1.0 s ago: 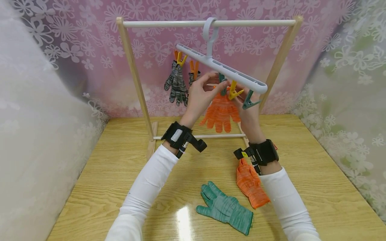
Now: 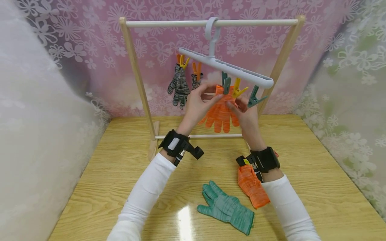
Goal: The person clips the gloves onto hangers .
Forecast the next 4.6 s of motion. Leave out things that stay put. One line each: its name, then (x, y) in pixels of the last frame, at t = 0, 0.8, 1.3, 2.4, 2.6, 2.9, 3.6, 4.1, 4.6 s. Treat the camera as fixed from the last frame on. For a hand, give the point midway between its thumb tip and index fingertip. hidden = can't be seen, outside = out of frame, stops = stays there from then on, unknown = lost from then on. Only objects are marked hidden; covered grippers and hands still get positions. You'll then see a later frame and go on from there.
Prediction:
orange knit glove: (221, 110) (225, 112) (230, 115) (221, 105) stops
left hand: (223, 91) (230, 86) (245, 89) (243, 88) (242, 88) (240, 88) (239, 89) stops
right hand: (230, 101) (228, 107) (227, 116) (229, 142) (230, 151) (231, 173) (227, 206) (226, 210) (223, 204)

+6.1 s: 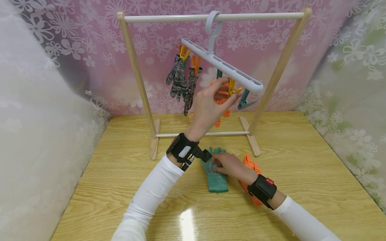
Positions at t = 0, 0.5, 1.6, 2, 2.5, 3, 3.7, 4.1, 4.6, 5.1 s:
green knit glove: (215, 172) (215, 171) (215, 169) (216, 167) (216, 168) (216, 168) (220, 162) (222, 158) (221, 154) (225, 146)
right hand: (216, 168) (216, 166) (222, 184) (218, 183) (218, 182) (218, 181) (223, 164) (225, 155) (226, 147) (232, 136)

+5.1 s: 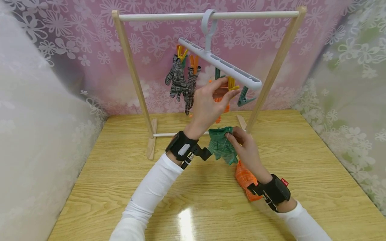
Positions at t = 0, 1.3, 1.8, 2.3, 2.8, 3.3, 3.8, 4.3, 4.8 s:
green knit glove: (222, 145) (225, 134) (226, 127) (226, 125) (225, 123) (225, 123) (226, 120) stops
right hand: (229, 135) (231, 119) (235, 113) (235, 109) (234, 105) (235, 102) (237, 99) stops

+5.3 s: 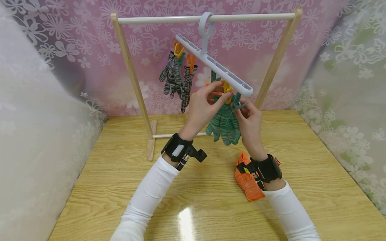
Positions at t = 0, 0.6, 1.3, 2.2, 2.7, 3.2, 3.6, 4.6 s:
green knit glove: (224, 120) (224, 120) (228, 117) (231, 115) (235, 120) (238, 123) (232, 116) (232, 116)
left hand: (231, 90) (229, 99) (225, 111) (227, 98) (252, 99) (254, 101) (252, 102) (250, 105)
right hand: (234, 102) (234, 106) (237, 114) (231, 131) (229, 136) (226, 138) (226, 143) (251, 178)

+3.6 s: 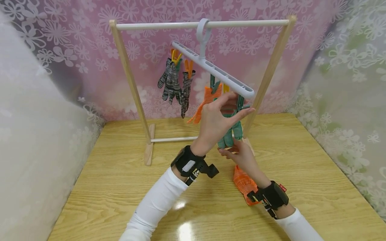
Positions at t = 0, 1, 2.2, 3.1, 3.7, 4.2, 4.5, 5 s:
orange knit glove: (246, 184) (246, 184) (244, 176) (241, 170) (240, 166) (239, 159) (239, 155) (238, 152)
left hand: (249, 105) (247, 108) (245, 109) stops
right hand: (224, 146) (250, 181) (247, 196) (241, 185) (239, 178) (241, 160) (244, 150) (243, 143)

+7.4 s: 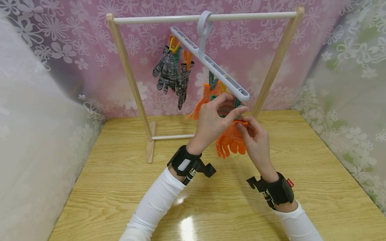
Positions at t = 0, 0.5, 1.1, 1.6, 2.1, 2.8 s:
right hand: (239, 122) (241, 121) (241, 119) (241, 117) (241, 114) (240, 113)

